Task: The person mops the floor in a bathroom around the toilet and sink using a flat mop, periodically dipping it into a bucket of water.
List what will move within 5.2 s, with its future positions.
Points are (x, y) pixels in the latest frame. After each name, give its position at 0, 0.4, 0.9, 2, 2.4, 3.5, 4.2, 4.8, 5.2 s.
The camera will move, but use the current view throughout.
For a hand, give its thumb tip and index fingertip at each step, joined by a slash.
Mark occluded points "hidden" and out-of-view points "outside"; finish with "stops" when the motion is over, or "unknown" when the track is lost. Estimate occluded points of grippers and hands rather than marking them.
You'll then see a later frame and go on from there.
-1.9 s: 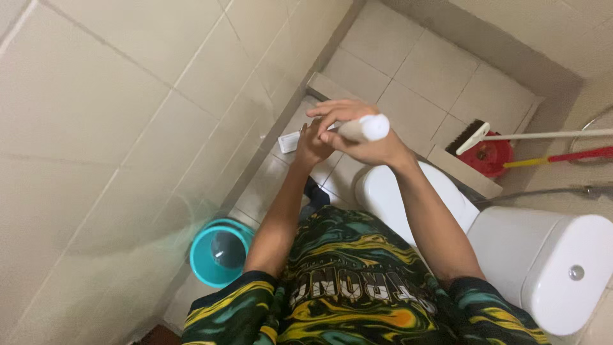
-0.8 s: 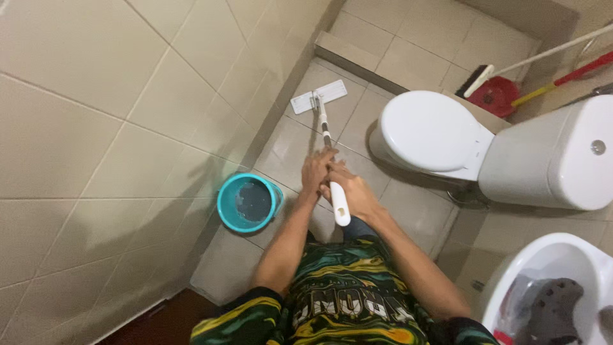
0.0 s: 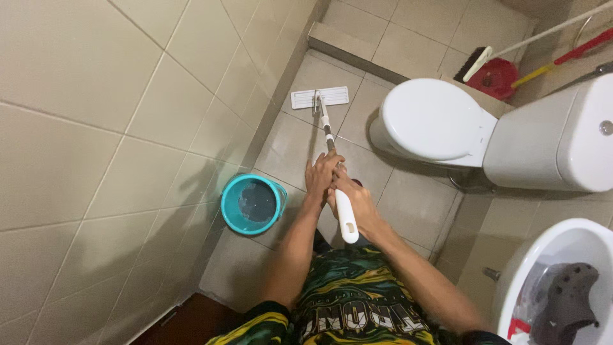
white flat mop: (331, 147) (336, 106) (337, 94) (349, 110) (338, 94) (347, 49) (340, 69) (351, 127) (331, 174)
left hand: (344, 168)/(341, 161) (346, 126)/(344, 124) (340, 104)/(341, 97) (354, 114)/(348, 118) (342, 107)/(336, 121) (365, 58)/(366, 47) (349, 82)/(353, 72) (358, 130)/(357, 126) (340, 170)/(338, 166)
right hand: (330, 192)/(333, 185) (334, 148)/(337, 147) (338, 117)/(338, 108) (346, 51)/(355, 67) (337, 23)/(356, 33) (343, 31)/(347, 29) (320, 50)/(330, 55) (359, 113)/(360, 117) (325, 166)/(334, 172)

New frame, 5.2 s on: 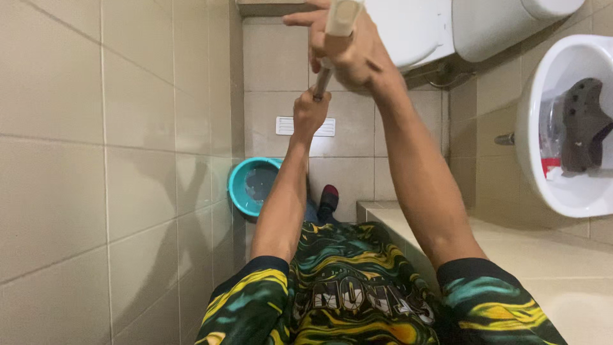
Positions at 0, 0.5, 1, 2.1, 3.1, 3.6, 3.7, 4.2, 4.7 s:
white flat mop: (320, 88) (314, 156) (307, 217) (314, 257) (327, 233) (321, 177) (318, 164) (310, 126) (313, 156)
left hand: (326, 94)/(323, 94) (324, 148)/(320, 145) (322, 198)/(316, 186) (335, 234)/(329, 216) (339, 244)/(336, 234) (333, 193)/(331, 183) (329, 181)/(327, 171) (321, 154)/(315, 140) (330, 177)/(322, 172)
right hand: (311, 43)/(323, 60) (306, 135)/(294, 132) (293, 230)/(306, 237) outside (329, 303)/(330, 295) (325, 244)/(325, 237) (319, 227)/(319, 221) (306, 196)/(303, 181) (303, 220)/(314, 211)

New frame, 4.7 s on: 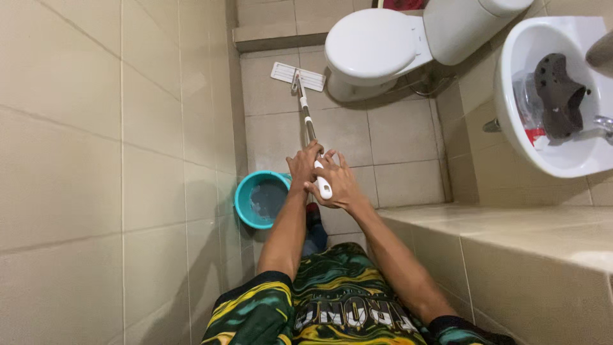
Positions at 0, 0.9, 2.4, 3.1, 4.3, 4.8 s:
white flat mop: (311, 132) (319, 203) (294, 82) (291, 106) (327, 241) (328, 224)
left hand: (330, 154)/(321, 152) (332, 219)/(327, 212) (303, 107)/(301, 96) (302, 131)/(301, 124) (339, 218)/(332, 213) (343, 219)/(335, 217)
right hand: (306, 188)/(316, 182) (324, 270)/(323, 261) (296, 130)/(294, 124) (290, 158)/(291, 153) (321, 258)/(327, 249) (327, 195)/(325, 203)

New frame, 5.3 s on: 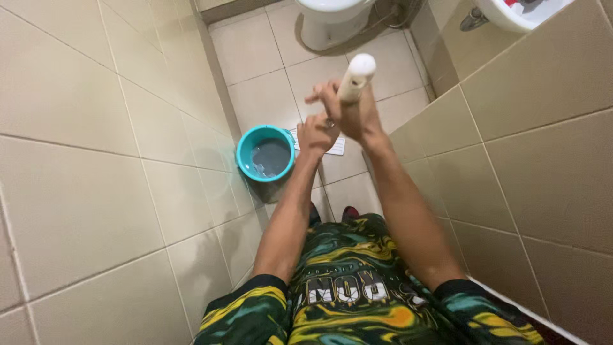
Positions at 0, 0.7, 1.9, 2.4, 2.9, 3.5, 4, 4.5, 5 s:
white flat mop: (333, 119) (353, 87) (338, 115) (341, 151) (345, 123) (361, 59) (350, 93) (336, 153) (344, 126)
left hand: (339, 121)/(333, 121) (354, 95)/(350, 87) (345, 138)/(351, 125) (348, 168)/(345, 159) (341, 146)/(346, 134) (358, 86)/(358, 77) (349, 118)/(348, 110) (338, 178)/(338, 167) (343, 149)/(344, 141)
right hand: (321, 83)/(324, 103) (344, 61)/(353, 81) (323, 123)/(327, 118) (319, 188)/(323, 181) (325, 166)/(328, 158) (336, 95)/(339, 88) (319, 128)/(326, 125) (306, 193)/(313, 189) (317, 162)/(321, 158)

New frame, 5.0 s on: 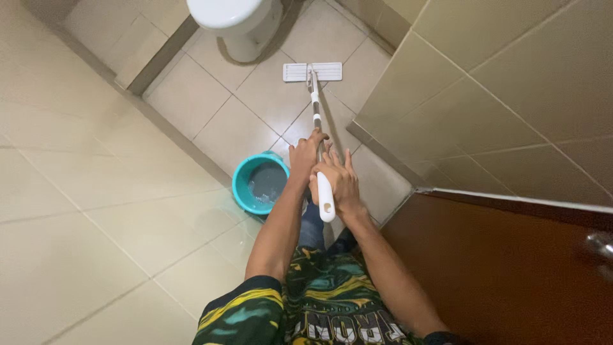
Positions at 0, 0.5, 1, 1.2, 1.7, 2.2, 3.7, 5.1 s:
white flat mop: (318, 127) (305, 63) (295, 71) (298, 94) (295, 117) (306, 67) (300, 110) (317, 58)
left hand: (329, 146)/(325, 137) (316, 88)/(314, 81) (309, 97)/(306, 90) (315, 118)/(310, 110) (310, 142)/(307, 134) (315, 94)/(313, 87) (312, 132)/(312, 123) (331, 86)/(325, 80)
right hand: (313, 179)/(315, 172) (297, 111)/(300, 104) (281, 125)/(285, 119) (283, 145)/(286, 138) (279, 176)/(282, 167) (287, 120)/(291, 111) (282, 160)/(285, 153) (297, 94)/(303, 95)

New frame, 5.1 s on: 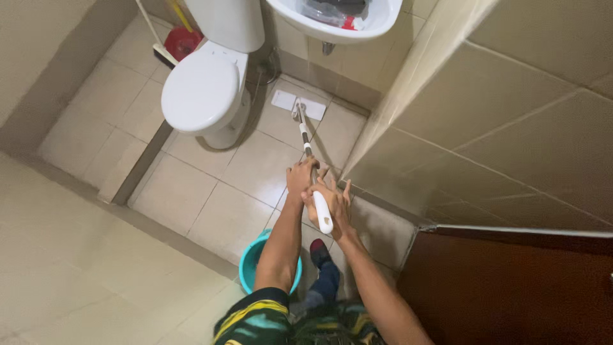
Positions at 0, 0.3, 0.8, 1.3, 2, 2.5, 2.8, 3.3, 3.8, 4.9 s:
white flat mop: (309, 154) (309, 192) (304, 211) (299, 186) (306, 140) (311, 127) (306, 97) (289, 44) (276, 64) (225, 100)
left hand: (325, 171)/(317, 166) (331, 204)/(320, 201) (318, 222)/(315, 216) (311, 205)/(309, 191) (321, 160)/(312, 152) (324, 140)/(317, 136) (318, 112)/(312, 102) (306, 68)/(309, 62) (290, 96)/(293, 87) (250, 128)/(259, 124)
right hand: (303, 197)/(307, 195) (302, 245)/(311, 241) (303, 274)/(305, 265) (297, 247)/(298, 239) (308, 190)/(305, 182) (308, 156)/(311, 149) (299, 105)/(303, 104) (278, 26)/(282, 32) (255, 37)/(262, 47) (173, 56)/(179, 75)

